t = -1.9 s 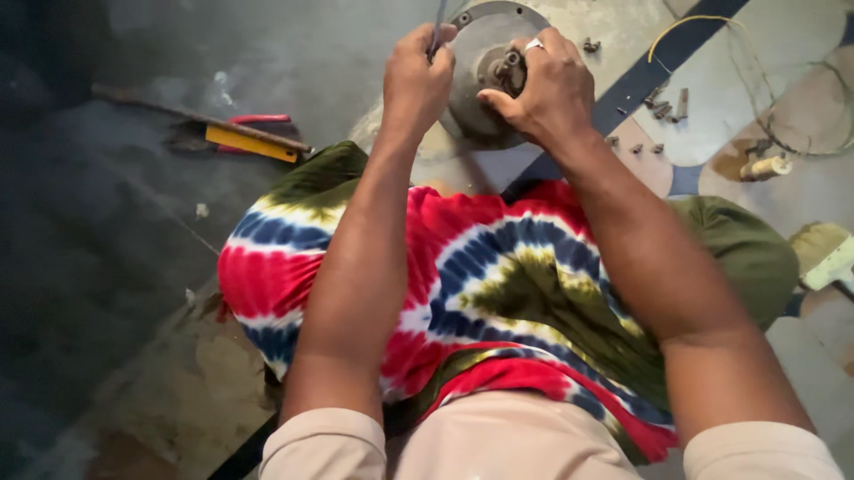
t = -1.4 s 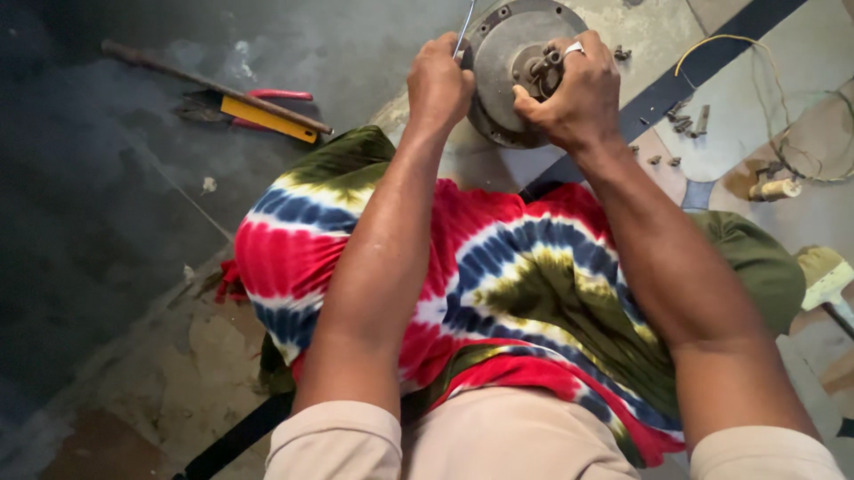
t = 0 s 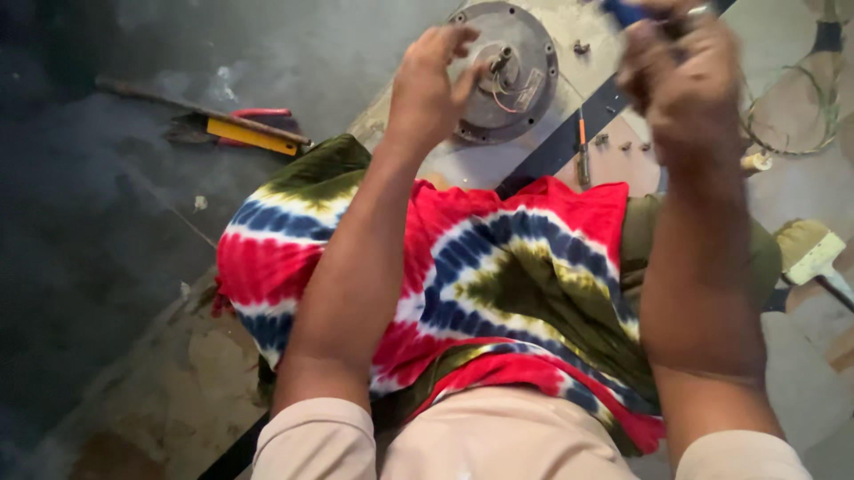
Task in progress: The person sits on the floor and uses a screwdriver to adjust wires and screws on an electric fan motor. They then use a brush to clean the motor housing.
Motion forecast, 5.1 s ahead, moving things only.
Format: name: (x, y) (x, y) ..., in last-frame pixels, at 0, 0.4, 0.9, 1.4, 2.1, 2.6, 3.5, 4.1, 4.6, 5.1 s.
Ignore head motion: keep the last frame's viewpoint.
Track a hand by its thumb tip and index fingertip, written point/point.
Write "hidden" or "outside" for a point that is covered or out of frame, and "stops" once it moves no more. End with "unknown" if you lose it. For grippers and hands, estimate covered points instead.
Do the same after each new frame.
blue-handled screwdriver: (619, 11) (623, 35) (587, 12) (550, 22) (532, 30) (522, 30) outside outside outside (530, 3)
left hand: (490, 61)/(478, 30) (504, 87)/(460, 55) (462, 83)/(457, 57) (460, 80)/(452, 59) (458, 78)/(449, 59) (461, 77)/(446, 56) (470, 56)/(459, 43) (464, 54)/(459, 42) (472, 52)/(463, 39) (489, 64)/(490, 23)
right hand: (634, 32)/(627, 32) (622, 35)/(635, 26) (578, 17)/(584, 10) (540, 30)/(550, 16) (544, 36)/(546, 27) (542, 32)/(553, 23) outside outside outside outside

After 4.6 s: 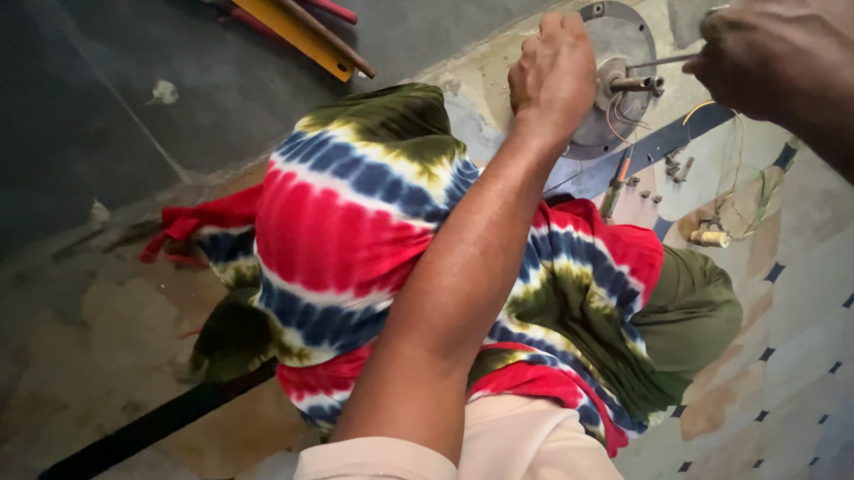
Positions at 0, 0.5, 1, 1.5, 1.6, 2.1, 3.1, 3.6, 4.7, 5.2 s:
blue-handled screwdriver: (687, 57) (677, 54) (689, 51) (696, 51) (697, 50) (677, 55) (672, 60) (660, 61) (697, 146) (673, 142)
left hand: (575, 51)/(574, 32) (585, 75)/(613, 37) (598, 101)/(613, 53) (604, 110)/(614, 53) stops
right hand: (694, 60)/(717, 69) (693, 51)/(712, 57) (700, 59)/(716, 54) (699, 61)/(714, 60) (694, 68)/(716, 64) (697, 67)/(717, 66) (688, 68)/(704, 75) (689, 79)/(703, 81) (693, 162)/(710, 140) (673, 157)/(690, 150)

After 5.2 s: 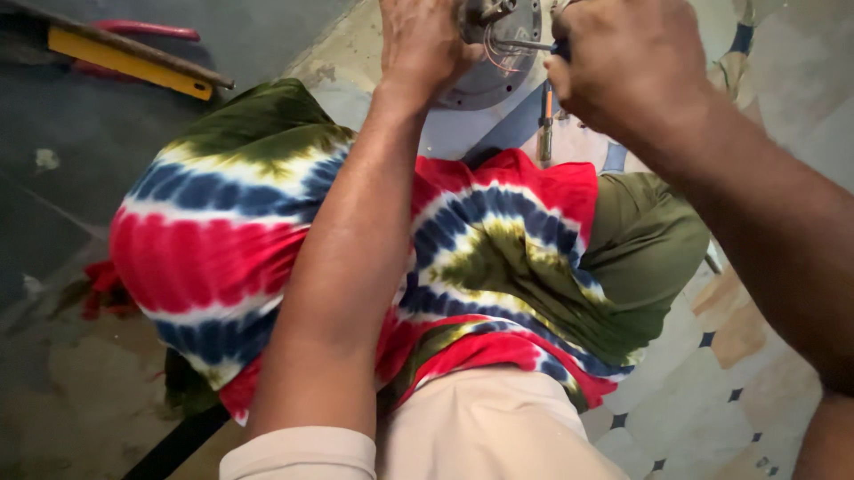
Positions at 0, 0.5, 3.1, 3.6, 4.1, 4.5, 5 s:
blue-handled screwdriver: (550, 47) (527, 41) (558, 52) (555, 44) (571, 49) (561, 47) (517, 39)
thin motor lead wires: (498, 49) (498, 49) (498, 49) (498, 49) (498, 49) (498, 38) (486, 35)
right hand: (554, 62)/(571, 48) (536, 56)/(557, 33) (574, 38)/(587, 50) (563, 31)/(570, 37) (593, 62)/(597, 50) (520, 59)/(534, 52) (493, 46)/(509, 50)

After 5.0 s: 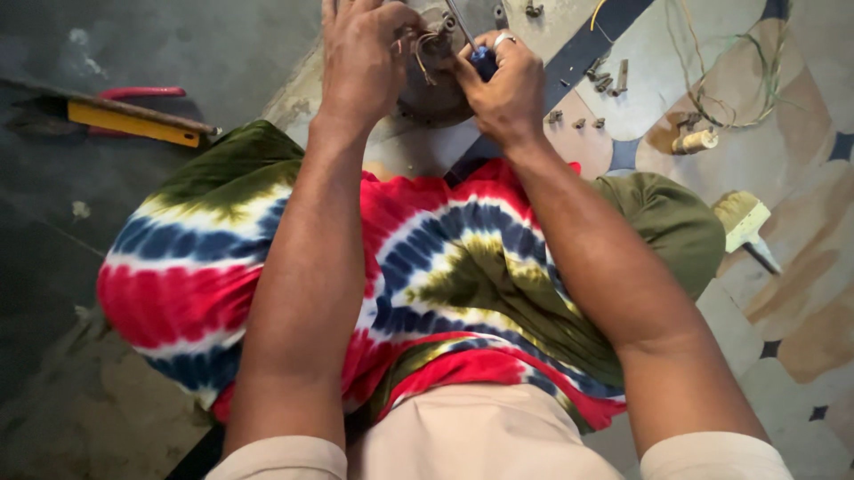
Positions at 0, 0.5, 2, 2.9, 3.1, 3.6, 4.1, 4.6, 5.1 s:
blue-handled screwdriver: (474, 45) (471, 41) (463, 30) (464, 36) (463, 37) (459, 39) (465, 36) stops
thin motor lead wires: (423, 53) (419, 36) (415, 16) (420, 19) (422, 16) (421, 20) (424, 19) (428, 22) (432, 18)
left hand: (407, 39)/(412, 24) (417, 39)/(409, 29) (422, 25)/(402, 11) (424, 31)/(406, 13) (420, 43)/(413, 20) (421, 33)/(403, 21) (421, 37)/(407, 24) (421, 46)/(412, 25) (423, 49)/(415, 18)

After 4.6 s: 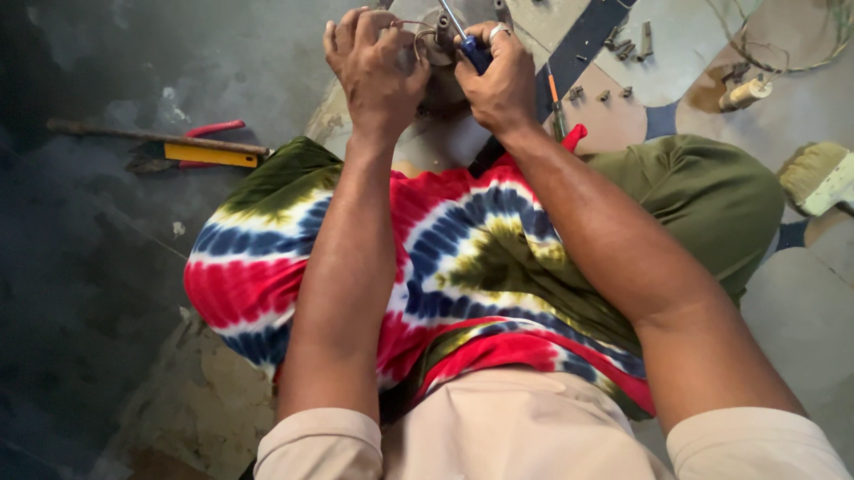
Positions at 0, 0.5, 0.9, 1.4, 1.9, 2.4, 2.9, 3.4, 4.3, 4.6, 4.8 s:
blue-handled screwdriver: (464, 37) (468, 36) (468, 34) (491, 25) (478, 31) (505, 17) outside outside (415, 73) (470, 83) (598, 46)
thin motor lead wires: (418, 33) (419, 29) (417, 32) (414, 29) (414, 32) (389, 46) stops
left hand: (424, 55)/(411, 39) (426, 57)/(413, 32) (424, 45)/(410, 36) (423, 52)/(410, 33) (427, 42)/(406, 42) (392, 37)/(387, 31) (307, 40)/(303, 21) (356, 53)/(363, 44) (405, 100)/(396, 85) (413, 99)/(405, 68) (321, 42)/(316, 33)
right hand: (459, 55)/(465, 39) (459, 52)/(466, 40) (459, 49)/(466, 38) (475, 36)/(481, 27) (464, 44)/(469, 39) (487, 22)/(490, 19) outside outside (419, 113)/(414, 88) (471, 96)/(472, 75) (568, 78)/(572, 63)

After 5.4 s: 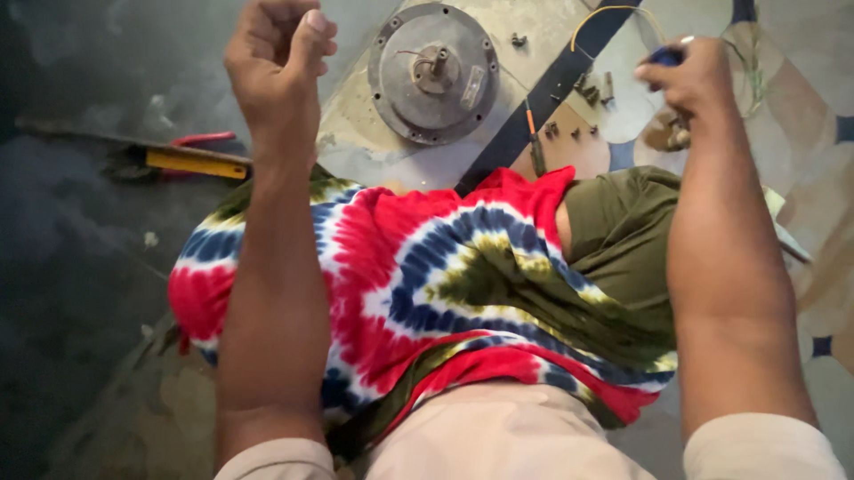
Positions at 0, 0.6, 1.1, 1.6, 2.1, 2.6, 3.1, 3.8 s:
blue-handled screwdriver: (662, 56) (657, 55) (543, 10) (422, 23) (661, 9) (672, 34) (484, 31) (467, 38)
thin motor lead wires: (414, 59) (414, 59) (414, 59) (402, 43) (401, 32) (400, 49) (405, 49) (405, 62)
left hand: (315, 16)/(315, 16) (328, 28)/(325, 26) (401, 87)/(391, 54) (417, 89)/(402, 46) (425, 94)/(401, 32) (427, 85)/(406, 39) stops
right hand: (638, 77)/(644, 70) (642, 77)/(666, 61) (534, 26)/(528, 25) (422, 39)/(427, 26) (630, 27)/(648, 38) (650, 48)/(671, 48) (471, 41)/(468, 40) (444, 46)/(446, 39)

